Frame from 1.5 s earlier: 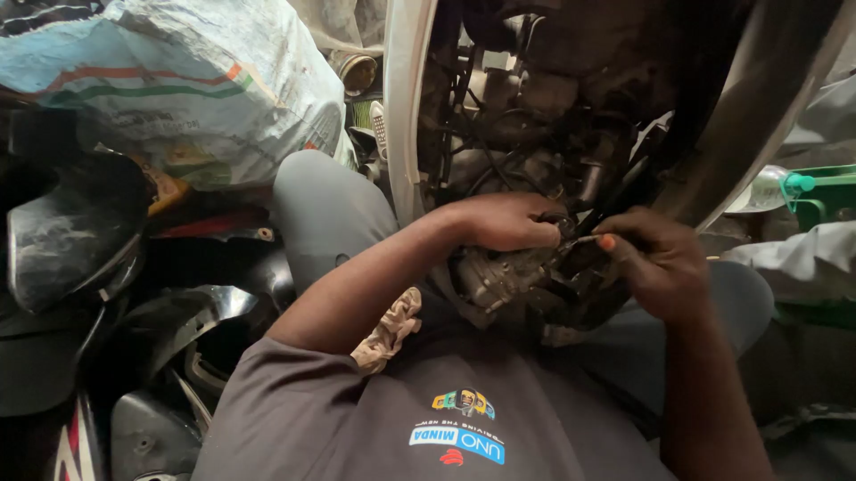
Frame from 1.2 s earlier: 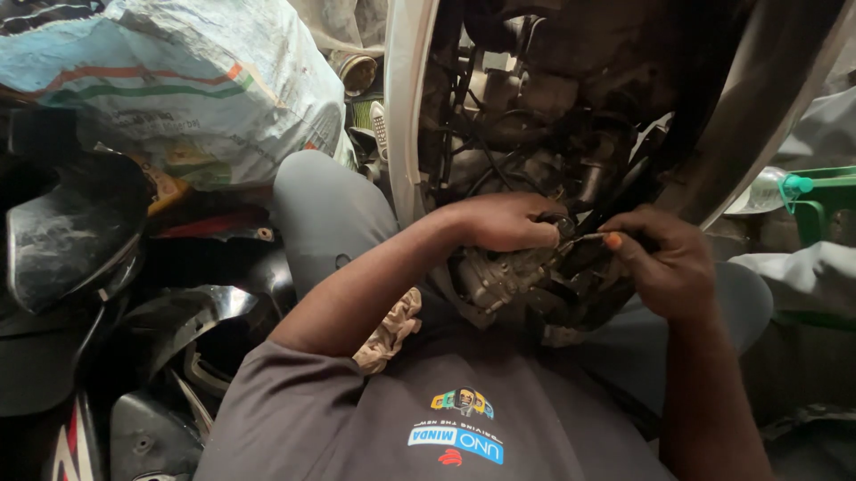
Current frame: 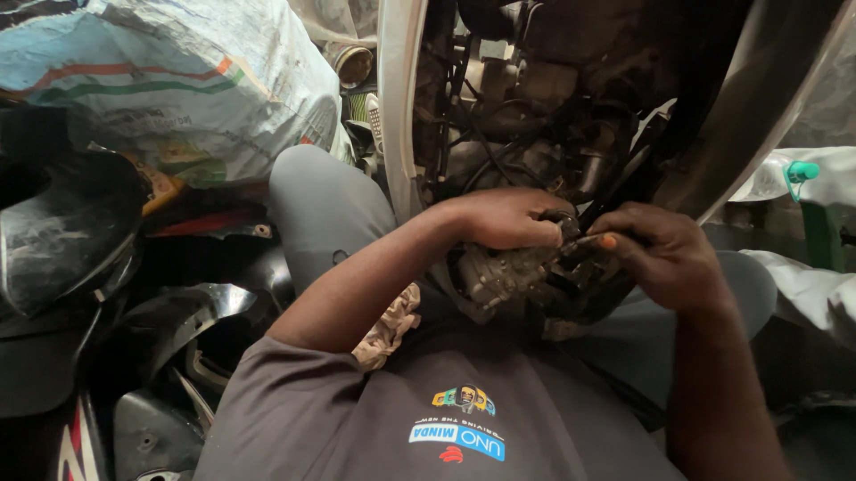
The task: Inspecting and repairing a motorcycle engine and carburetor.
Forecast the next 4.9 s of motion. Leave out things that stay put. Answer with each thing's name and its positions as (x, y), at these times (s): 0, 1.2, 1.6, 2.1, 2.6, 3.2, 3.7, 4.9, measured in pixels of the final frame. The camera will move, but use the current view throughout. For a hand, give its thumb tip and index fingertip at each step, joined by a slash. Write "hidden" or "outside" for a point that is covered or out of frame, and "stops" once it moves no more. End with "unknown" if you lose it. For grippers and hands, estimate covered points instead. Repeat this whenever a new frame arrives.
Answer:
small metal spanner: (586, 240) (580, 238) hidden hidden hidden hidden (585, 220) (579, 232)
left hand: (556, 240)/(571, 228) (565, 246)/(560, 232) (573, 224)/(552, 233) (566, 210)/(557, 209) (567, 211)/(557, 213) (563, 213)/(558, 210) (571, 230)/(550, 225) (563, 212)/(555, 204)
right hand: (603, 239)/(596, 232) (589, 237)/(580, 236) (581, 212)/(574, 220) (577, 200)/(572, 205) (569, 210)/(570, 210) (571, 205)/(568, 214) (600, 195)/(588, 199) (560, 247)/(584, 228)

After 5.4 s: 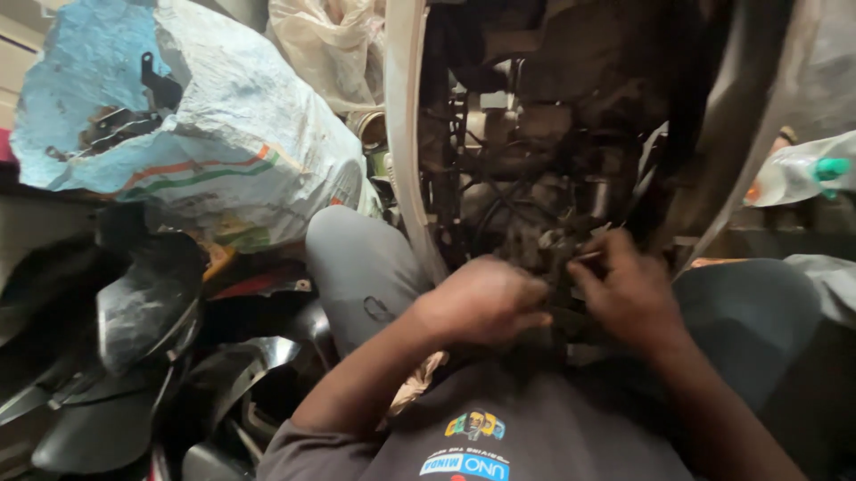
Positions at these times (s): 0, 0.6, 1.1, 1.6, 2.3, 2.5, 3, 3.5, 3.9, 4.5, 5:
green-handled screwdriver with yellow shaft: hidden hidden hidden hidden (742, 47) hidden hidden hidden (609, 273) (609, 282) (652, 271)
small metal spanner: (586, 257) (605, 275) (623, 293) (603, 237) (778, 13) hidden hidden hidden hidden hidden hidden
left hand: (546, 326)/(532, 308) (558, 305)/(567, 242) (557, 270)/(565, 226) (459, 239)/(406, 205) (424, 199)/(390, 185) (486, 192)/(463, 159) (491, 203)/(484, 170) (501, 246)/(501, 177) (524, 277)/(531, 206) (518, 261)/(528, 233) (509, 255)/(515, 227)
right hand: (575, 265)/(598, 246) (574, 298)/(584, 266) (659, 261)/(665, 255) (629, 238)/(623, 227) (751, 52)/(778, 27) (705, 192)/(747, 166) (726, 191)/(762, 165) unknown

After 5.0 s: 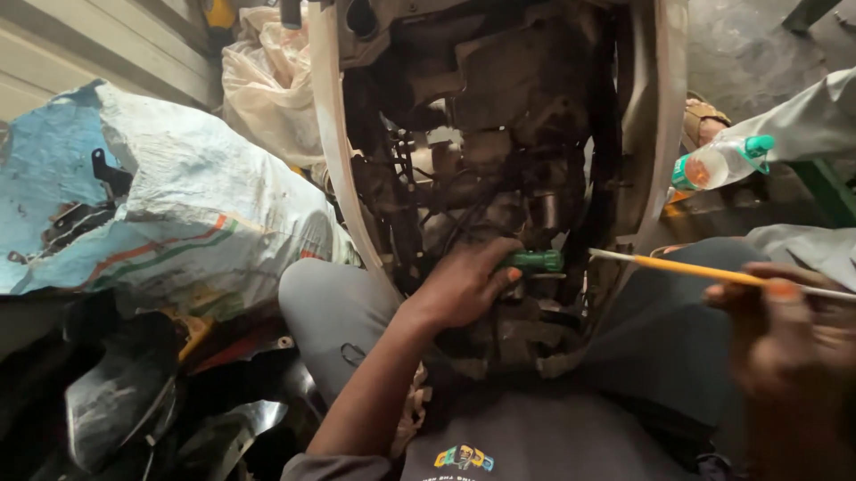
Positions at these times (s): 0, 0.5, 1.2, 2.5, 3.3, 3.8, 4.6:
green-handled screwdriver with yellow shaft: (655, 263) (622, 278) (598, 276) (743, 269) (654, 252) (608, 245) (606, 246)
left hand: (519, 274)/(518, 248) (517, 277)/(519, 247) (512, 280)/(516, 251) (511, 296)/(506, 266) (519, 297)/(516, 255) (515, 299)/(513, 250) (512, 287)/(517, 264)
right hand: (781, 301)/(750, 278) (692, 287)/(672, 278) (685, 292)/(679, 290) (751, 272)/(713, 256) (686, 254)/(744, 220) (619, 245)/(689, 209) (620, 248)/(678, 209)

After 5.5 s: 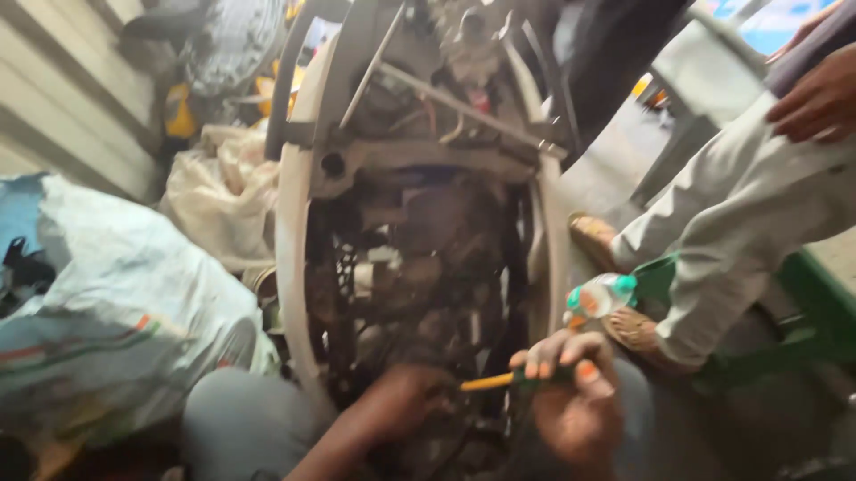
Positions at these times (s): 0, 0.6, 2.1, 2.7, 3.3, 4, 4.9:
green-handled screwdriver with yellow shaft: (524, 378) (518, 380) (527, 394) (544, 390) (537, 391) (548, 398) (545, 386)
left hand: (447, 406)/(454, 389) (447, 411)/(453, 393) (447, 407)/(457, 398) (458, 420)/(462, 395) stops
right hand: (583, 368)/(568, 360) (580, 382)/(569, 357) (556, 415)/(546, 387) (566, 397)/(564, 371) (570, 413)/(560, 380) (583, 419)/(577, 383) (584, 407)/(570, 381)

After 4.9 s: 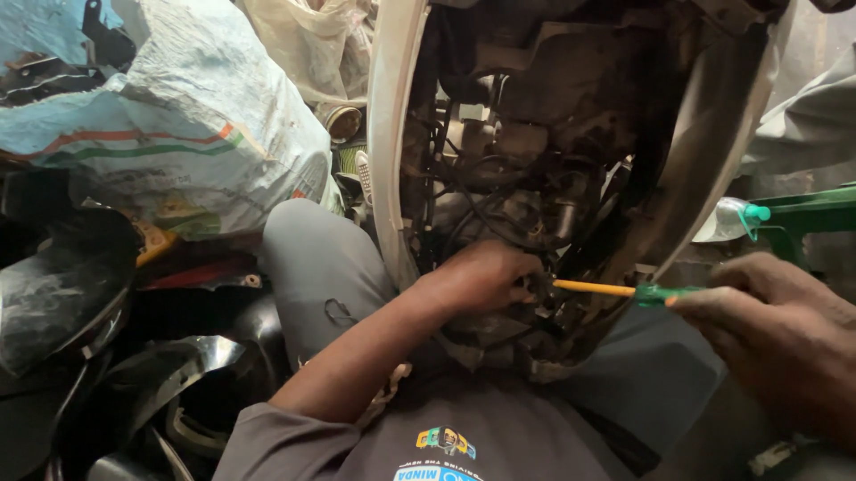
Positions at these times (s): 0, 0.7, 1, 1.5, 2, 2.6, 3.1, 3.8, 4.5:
left hand: (529, 300)/(538, 278) (526, 301)/(536, 279) (525, 299)/(535, 277) (526, 301)/(536, 279) (528, 300)/(537, 278) (527, 300)/(540, 277) (530, 298)/(542, 277) (535, 284)/(548, 273) (538, 284)/(545, 274)
right hand: (692, 327)/(685, 296) (691, 317)/(701, 276) (681, 322)/(686, 288) (684, 309)/(687, 270) (702, 319)/(701, 279) (699, 326)/(687, 297) (691, 318)/(687, 278) (692, 309)/(688, 279) (692, 297)/(698, 251)

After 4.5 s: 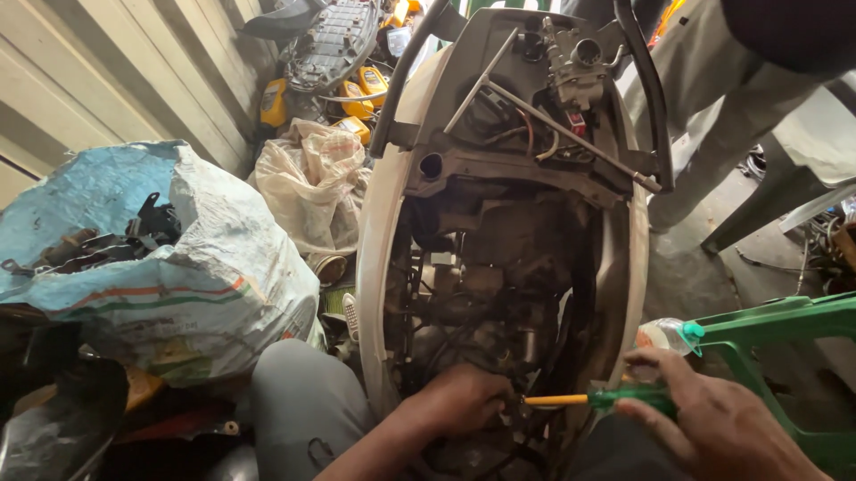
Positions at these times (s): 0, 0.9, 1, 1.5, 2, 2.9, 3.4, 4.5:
green-handled screwdriver with yellow shaft: (598, 398) (594, 397) (593, 389) (583, 381) (588, 379) (585, 381) (583, 383) (558, 391)
right hand: (631, 412)/(628, 370) (618, 408)/(612, 379) (623, 382)/(614, 364) (661, 376)/(638, 361) (669, 374)/(628, 349) (682, 370)/(639, 350) (683, 372)/(633, 360) (638, 377)/(597, 382)

